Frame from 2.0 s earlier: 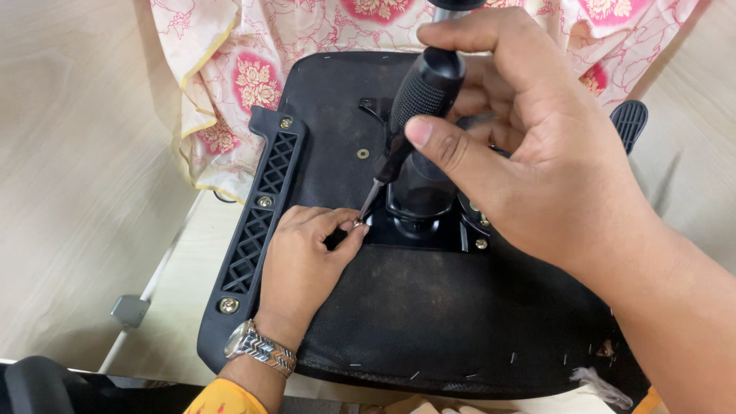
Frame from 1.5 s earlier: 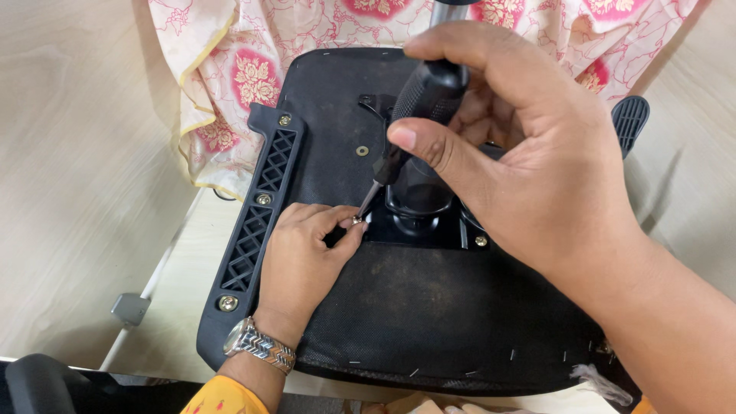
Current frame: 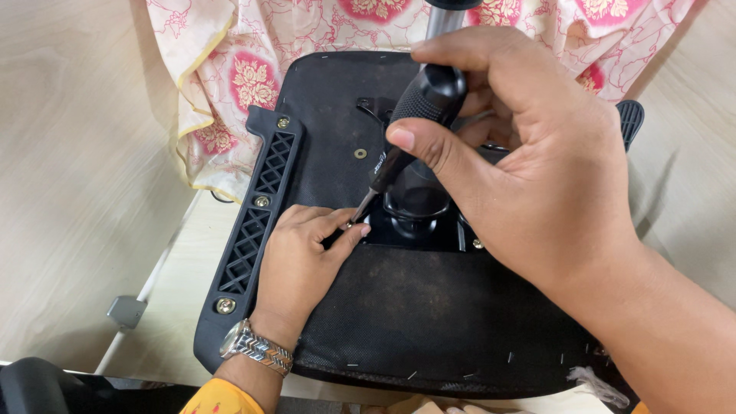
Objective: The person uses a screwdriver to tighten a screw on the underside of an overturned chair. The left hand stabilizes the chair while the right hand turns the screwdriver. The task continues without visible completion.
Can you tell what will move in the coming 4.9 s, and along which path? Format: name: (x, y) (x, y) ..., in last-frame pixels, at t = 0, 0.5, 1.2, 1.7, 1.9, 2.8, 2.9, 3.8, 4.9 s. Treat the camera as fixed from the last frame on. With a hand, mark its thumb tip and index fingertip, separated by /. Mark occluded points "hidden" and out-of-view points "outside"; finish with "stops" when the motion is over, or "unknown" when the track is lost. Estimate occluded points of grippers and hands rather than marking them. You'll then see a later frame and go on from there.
black-handled screwdriver: (405, 138) (403, 139) (407, 151) (409, 141) (405, 143) (408, 133) (409, 132) (403, 129) (390, 170)
right hand: (401, 135)/(430, 58) (409, 141)/(409, 55) (405, 153)/(401, 86) (402, 145)/(409, 79) (380, 155)/(406, 84) (396, 137)/(417, 50) (392, 127)/(410, 48) (423, 134)/(419, 23) (393, 173)/(419, 106)

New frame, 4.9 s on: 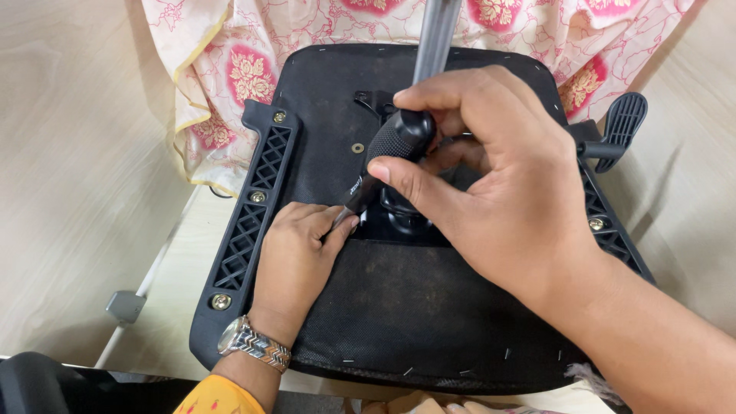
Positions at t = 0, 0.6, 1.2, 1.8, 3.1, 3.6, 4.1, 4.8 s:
black-handled screwdriver: (379, 164) (406, 152) (435, 152) (438, 155) (423, 159) (420, 152) (407, 150) (403, 146)
small metal screw: hidden (332, 231) (338, 223) (345, 222) (348, 219) (348, 218) hidden hidden
left hand: (357, 220)/(347, 213) (355, 226)/(328, 232) (351, 229)/(340, 210) (336, 220)/(338, 209) (353, 224)/(345, 183) (352, 226)/(348, 192) (355, 221)/(351, 201) (362, 225)/(358, 209)
right hand: (383, 168)/(408, 99) (419, 132)/(448, 74) (459, 124)/(497, 74) (456, 129)/(498, 76) (440, 138)/(473, 77) (439, 136)/(468, 73) (412, 130)/(440, 64) (386, 139)/(401, 62)

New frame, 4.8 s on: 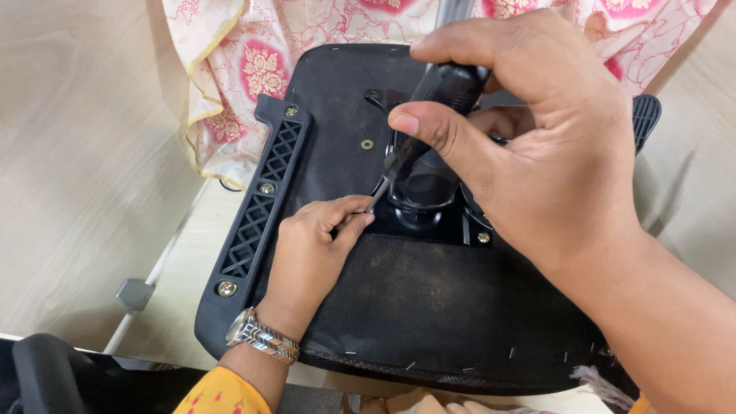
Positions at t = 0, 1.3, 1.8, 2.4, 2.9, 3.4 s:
black-handled screwdriver: (419, 129) (424, 138) (417, 128) (422, 151) (435, 158) (447, 207)
left hand: (369, 218)/(366, 201) (365, 215)/(365, 196) (362, 212)/(364, 196) (361, 215)/(356, 192) (358, 211)/(352, 198) (343, 210)/(348, 208)
right hand: (402, 121)/(421, 40) (413, 120)/(459, 62) (443, 121)/(423, 44) (426, 131)/(491, 112) (461, 134)/(502, 124) (499, 219)/(496, 179)

